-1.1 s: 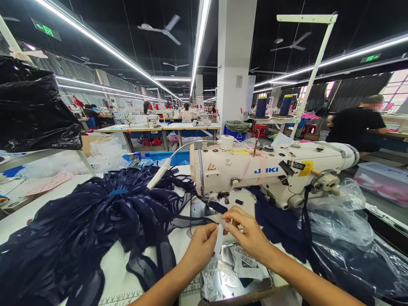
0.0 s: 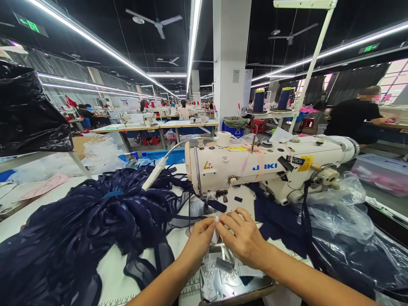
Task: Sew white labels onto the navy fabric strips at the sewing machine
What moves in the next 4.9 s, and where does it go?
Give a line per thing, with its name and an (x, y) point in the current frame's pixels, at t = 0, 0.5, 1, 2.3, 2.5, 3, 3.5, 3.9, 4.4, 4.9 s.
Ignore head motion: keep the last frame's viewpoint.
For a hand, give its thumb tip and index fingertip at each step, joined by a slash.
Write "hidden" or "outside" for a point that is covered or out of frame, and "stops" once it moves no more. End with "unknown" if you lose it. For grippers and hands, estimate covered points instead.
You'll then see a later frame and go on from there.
white printed care label: (216, 231) (207, 233) (210, 230) (218, 221) (219, 227) (217, 233) (218, 233) (219, 232) (224, 253) hidden
left hand: (223, 219)/(222, 235) (209, 214)/(215, 215) (209, 212)/(214, 210) (220, 224)/(215, 215) (219, 232)/(219, 224) (218, 232)/(214, 240) (220, 233)/(216, 240) (221, 232)/(216, 240) (227, 232)/(233, 258) outside
right hand: (223, 233)/(216, 226) (241, 217)/(237, 220) (212, 251)/(221, 258) (231, 226)/(230, 229) (222, 237)/(219, 230) (215, 230)/(220, 232) (216, 228)/(221, 232) (219, 226)/(221, 232) (235, 248)/(231, 251) outside

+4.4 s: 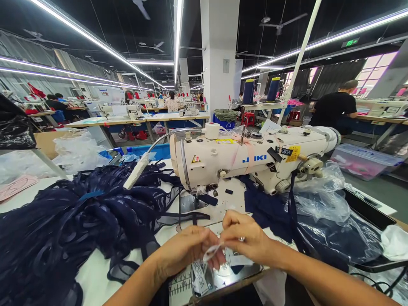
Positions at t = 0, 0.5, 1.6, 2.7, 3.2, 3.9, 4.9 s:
white printed care label: (212, 252) hidden (208, 231) (211, 229) (207, 227) (202, 244) hidden
small white label: hidden hidden hidden hidden (230, 204) (224, 230) hidden
left hand: (215, 229)/(222, 254) outside/(222, 304) (209, 221)/(206, 225) (213, 219)/(209, 222) (211, 218)/(208, 224) (210, 238)/(206, 239) (219, 213)/(226, 209)
right hand: (224, 245)/(220, 248) outside (210, 226)/(214, 227) (211, 214)/(214, 218) (236, 209)/(232, 210) (230, 233)/(224, 240) (225, 210)/(225, 213)

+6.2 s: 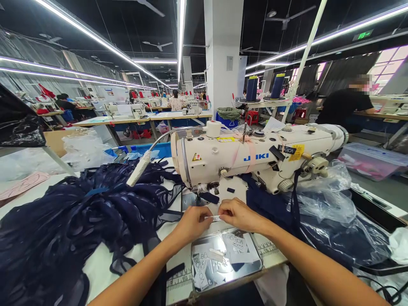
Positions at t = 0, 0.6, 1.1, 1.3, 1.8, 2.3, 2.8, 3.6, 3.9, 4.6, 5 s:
white printed care label: (215, 218) (209, 217) (225, 210) (209, 220) (193, 225) (195, 223) (193, 225) hidden hidden hidden hidden
long navy fabric strip: (174, 215) (174, 215) (194, 217) (187, 222) (176, 240) (180, 240) (176, 243) (178, 194) (201, 202) (196, 207) (191, 213)
left hand: (213, 219)/(212, 226) (202, 219)/(200, 208) (199, 212)/(202, 216) (198, 211)/(194, 219) (197, 217)/(193, 232) (197, 223)/(195, 227) (196, 226)/(191, 231) (175, 205)/(179, 205) (196, 205)/(198, 211) (196, 211)/(195, 217) (193, 217)/(191, 222)
right hand: (221, 217)/(220, 221) (216, 211)/(220, 215) (231, 205)/(235, 211) (215, 213)/(218, 216) (199, 217)/(201, 221) (198, 217)/(200, 220) (193, 222)/(198, 224) (184, 305)/(183, 273) (216, 251)/(214, 245) (240, 180)/(236, 179) (220, 196)/(218, 198)

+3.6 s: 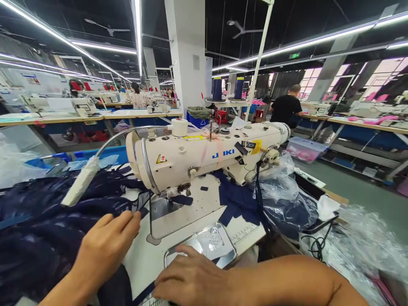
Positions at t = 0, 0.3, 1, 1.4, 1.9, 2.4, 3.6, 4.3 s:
long navy fabric strip: (139, 208) (173, 213) (173, 219) (170, 223) (170, 225) (170, 225) (167, 224) (167, 223)
left hand: (137, 221)/(144, 220) (167, 215)/(170, 221) (167, 222)/(167, 228) (165, 228)/(162, 235) (163, 230)/(161, 237) (163, 230)/(162, 237) (160, 228)/(159, 236) (160, 227)/(161, 234)
right hand: outside/(152, 301) (191, 261)/(189, 254) (212, 179)/(209, 179) (193, 199)/(192, 201) (179, 218)/(179, 217) (180, 220)/(179, 218) (190, 214)/(186, 220) (179, 218)/(181, 220)

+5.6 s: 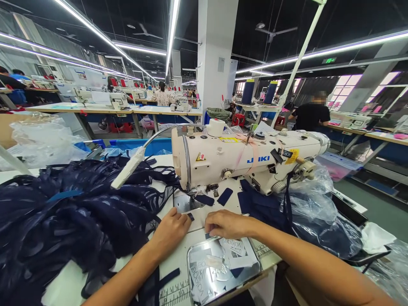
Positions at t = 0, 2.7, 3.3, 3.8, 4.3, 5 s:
small navy fabric piece: hidden (222, 181) (222, 187) (220, 197) (209, 214) (201, 218)
left hand: (186, 217)/(184, 225) (185, 216)/(189, 216) (186, 217)/(184, 224) (186, 218)/(184, 228) stops
right hand: (212, 235)/(208, 236) (231, 185)/(227, 184) (221, 182)/(220, 183) (223, 188)/(219, 189) (213, 222)/(213, 218) (203, 215)/(203, 221)

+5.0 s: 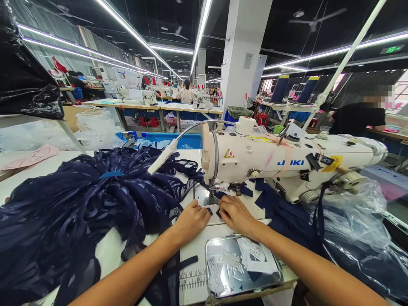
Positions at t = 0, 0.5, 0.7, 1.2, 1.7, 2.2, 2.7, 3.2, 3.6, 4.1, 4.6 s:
long navy fabric strip: (209, 212) (212, 210) (212, 210) (212, 212) (211, 216) (214, 207) (216, 207) (215, 205) (216, 201) (208, 200) (210, 199)
left hand: (206, 212)/(203, 219) (210, 212)/(208, 215) (210, 213)/(208, 216) (210, 214)/(207, 218) (207, 215)/(204, 220) (212, 217)/(213, 218) (213, 214)/(215, 216) (212, 212)/(216, 214) (214, 208)/(215, 211) (197, 205)/(205, 204) (204, 211)/(215, 205)
right hand: (222, 210)/(222, 216) (216, 206)/(217, 213) (216, 206)/(217, 213) (216, 206)/(215, 212) (218, 217)/(214, 217) (225, 207)/(214, 203) (224, 205)/(214, 201) (224, 205)/(213, 199) (224, 201)/(213, 197) (220, 208)/(214, 201) (219, 207)/(211, 203)

